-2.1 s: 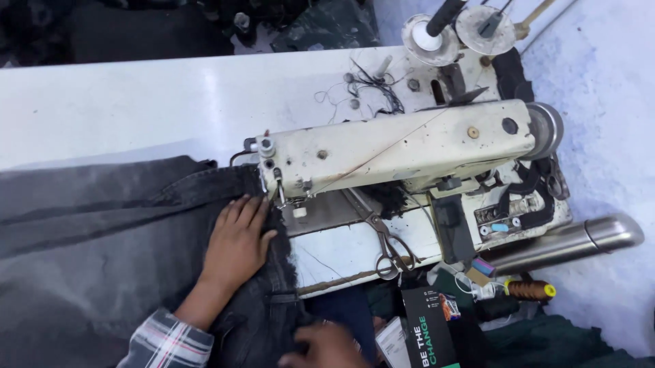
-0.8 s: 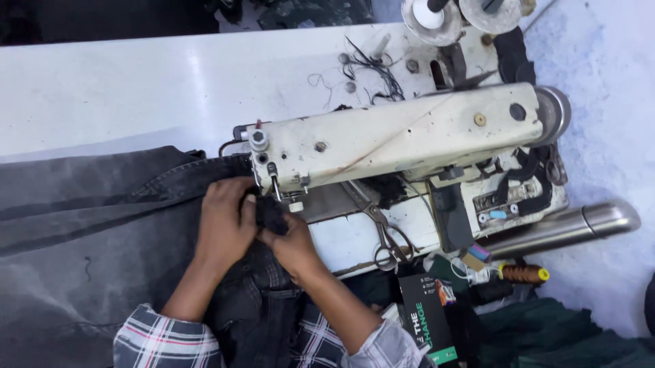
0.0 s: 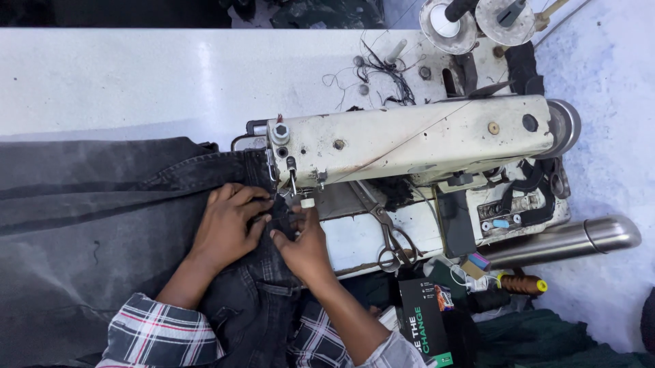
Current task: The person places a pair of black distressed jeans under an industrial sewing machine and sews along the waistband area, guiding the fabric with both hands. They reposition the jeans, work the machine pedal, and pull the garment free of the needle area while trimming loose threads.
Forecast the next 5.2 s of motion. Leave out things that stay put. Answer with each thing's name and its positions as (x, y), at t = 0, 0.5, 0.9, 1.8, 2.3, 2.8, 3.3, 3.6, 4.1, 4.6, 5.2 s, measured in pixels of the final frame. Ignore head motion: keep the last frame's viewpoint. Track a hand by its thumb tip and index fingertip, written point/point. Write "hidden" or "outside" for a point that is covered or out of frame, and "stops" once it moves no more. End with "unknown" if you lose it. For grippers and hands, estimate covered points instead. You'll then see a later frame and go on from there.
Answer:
black distressed jeans: (138, 245) (137, 247) (135, 241) (144, 229) (148, 228) (155, 217) (160, 205) (167, 203) (168, 198) (163, 211) (120, 212)
left hand: (265, 222)/(270, 204) (261, 221)/(268, 205) (261, 225)/(276, 201) (270, 234)/(276, 214) (271, 231)/(272, 194) (270, 227)/(274, 192) (273, 222)/(278, 196) (280, 229)/(280, 202) (278, 220)/(281, 199) (282, 214)/(287, 205) (33, 228)/(9, 206)
right hand: (276, 232)/(293, 208) (268, 237)/(265, 221) (268, 238)/(267, 220) (278, 243)/(280, 198) (276, 242)/(283, 194) (276, 241)/(284, 191) (277, 232)/(295, 203) (287, 230)/(298, 203) (288, 224)/(307, 187) (322, 218)/(340, 188) (260, 324)/(238, 306)

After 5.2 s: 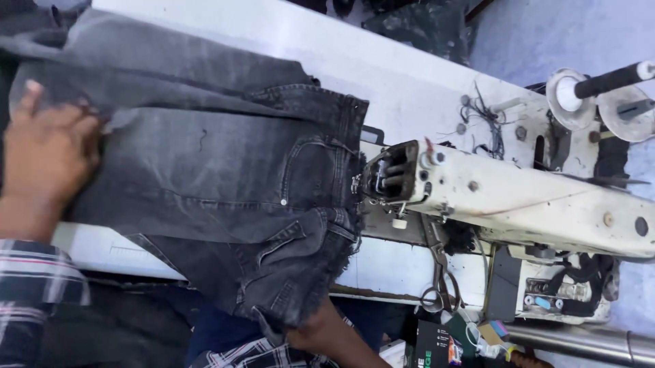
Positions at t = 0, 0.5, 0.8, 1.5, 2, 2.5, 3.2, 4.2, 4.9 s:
black distressed jeans: (200, 164) (216, 211) (215, 205) (233, 205) (218, 212) (216, 206) (222, 201) stops
left hand: (111, 146)/(99, 116) (292, 237)/(269, 200) (300, 264)/(294, 248) (310, 260)/(321, 270) (328, 219)/(340, 200) (330, 234)/(346, 208) (327, 251)/(338, 234) (334, 236)/(343, 195) (334, 236)/(342, 188)
right hand: (286, 322)/(273, 296) (284, 365)/(275, 353) outside/(289, 358) (343, 248)/(315, 256) (364, 235)/(348, 210) (323, 231)/(353, 208) (337, 246)/(343, 212) (343, 223)/(346, 213) (438, 243)/(442, 235)

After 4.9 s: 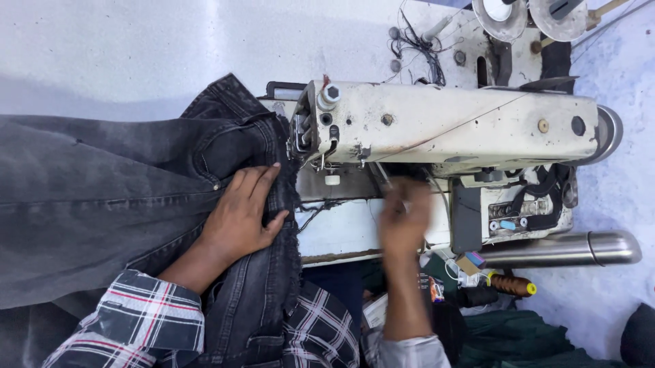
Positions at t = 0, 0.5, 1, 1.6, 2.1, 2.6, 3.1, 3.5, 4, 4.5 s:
black distressed jeans: (143, 210) (130, 215) (136, 212) (137, 207) (140, 213) (131, 215) (127, 223) (129, 218) (141, 214) (142, 210)
left hand: (284, 214)/(276, 162) (282, 216)/(271, 159) (280, 219)/(276, 164) (279, 217)/(275, 185) (281, 219)/(288, 187) (275, 231)/(275, 200) (254, 217)/(276, 191) (261, 194)/(270, 175) (275, 206)/(288, 175) (276, 207)/(289, 174)
right hand: (397, 190)/(398, 182) (376, 200)/(370, 194) (285, 203)/(287, 185) (292, 216)/(298, 178) (299, 202)/(297, 168) (308, 239)/(301, 261) (292, 191)/(295, 184) (273, 185)/(275, 194) (294, 193)/(314, 187) (309, 169)/(321, 160)

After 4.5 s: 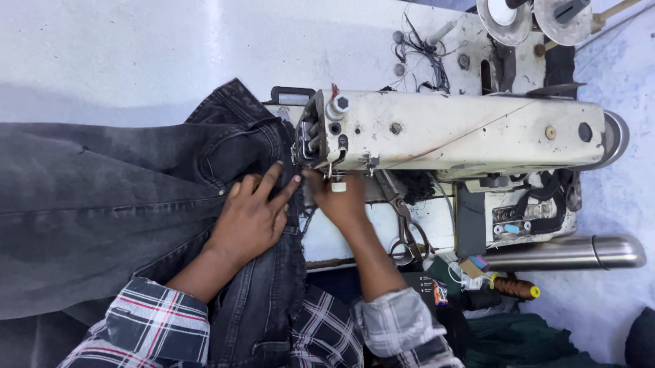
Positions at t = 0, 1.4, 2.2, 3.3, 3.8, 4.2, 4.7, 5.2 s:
black distressed jeans: (148, 215) (153, 197) (154, 188) (155, 184) (104, 202) (125, 212) (125, 243) (139, 241)
left hand: (282, 212)/(296, 179) (286, 200)/(293, 179) (284, 205)/(287, 191) (279, 201)/(293, 186) (68, 187)/outside unknown
right hand: (314, 174)/(326, 165) (318, 195)/(316, 187) (302, 227)/(299, 236) (291, 216)/(311, 187) (283, 297)/(273, 245) (285, 324)/(276, 294) outside/(279, 342) (249, 306)/(233, 296)

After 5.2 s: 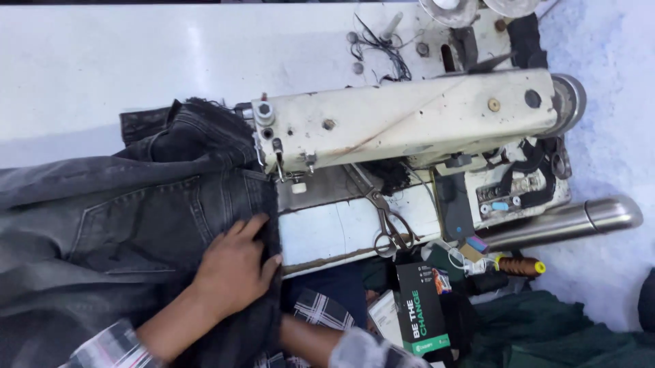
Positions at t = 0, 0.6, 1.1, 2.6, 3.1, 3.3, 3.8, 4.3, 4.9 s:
black distressed jeans: (133, 250) (131, 250) (118, 248) (136, 229) (141, 222) (140, 222) (134, 226) (134, 227) (139, 221)
left hand: (272, 261)/(259, 257) (248, 207)/(251, 186) (243, 208)/(246, 188) (263, 213)/(267, 183) (263, 208)/(268, 179) (262, 207)/(265, 184) (257, 208)/(262, 197) (261, 218)/(268, 202) (262, 215)/(267, 181)
right hand: (246, 304)/(233, 297) (265, 276)/(268, 270) (258, 218)/(264, 209) (269, 213)/(267, 171) (272, 212)/(278, 172) (272, 214)/(283, 182) (257, 228)/(264, 222) (266, 229)/(263, 180) (264, 226)/(275, 177)

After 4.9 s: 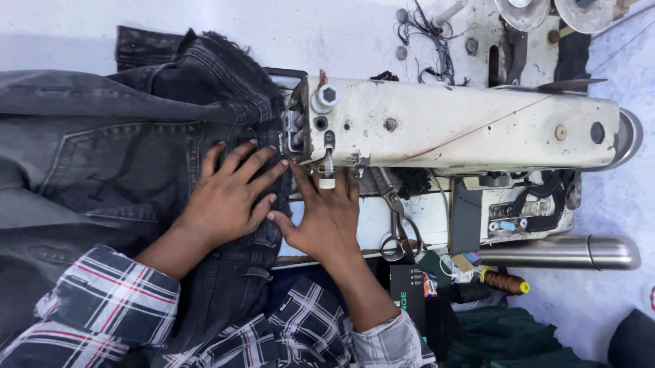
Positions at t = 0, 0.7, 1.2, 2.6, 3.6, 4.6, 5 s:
black distressed jeans: (128, 189) (142, 188) (135, 188) (129, 178) (134, 175) (128, 167) (129, 174)
left hand: (271, 200)/(282, 163) (264, 188)/(280, 169) (264, 189)/(277, 169) (270, 189)/(283, 170) (276, 188)/(283, 174) (279, 213)/(281, 174) (276, 214)/(279, 178)
right hand: (272, 214)/(294, 161) (266, 196)/(266, 187) (274, 201)/(290, 175) (280, 192)/(292, 186) (268, 212)/(274, 204) (274, 221)/(300, 183) (273, 230)/(277, 180)

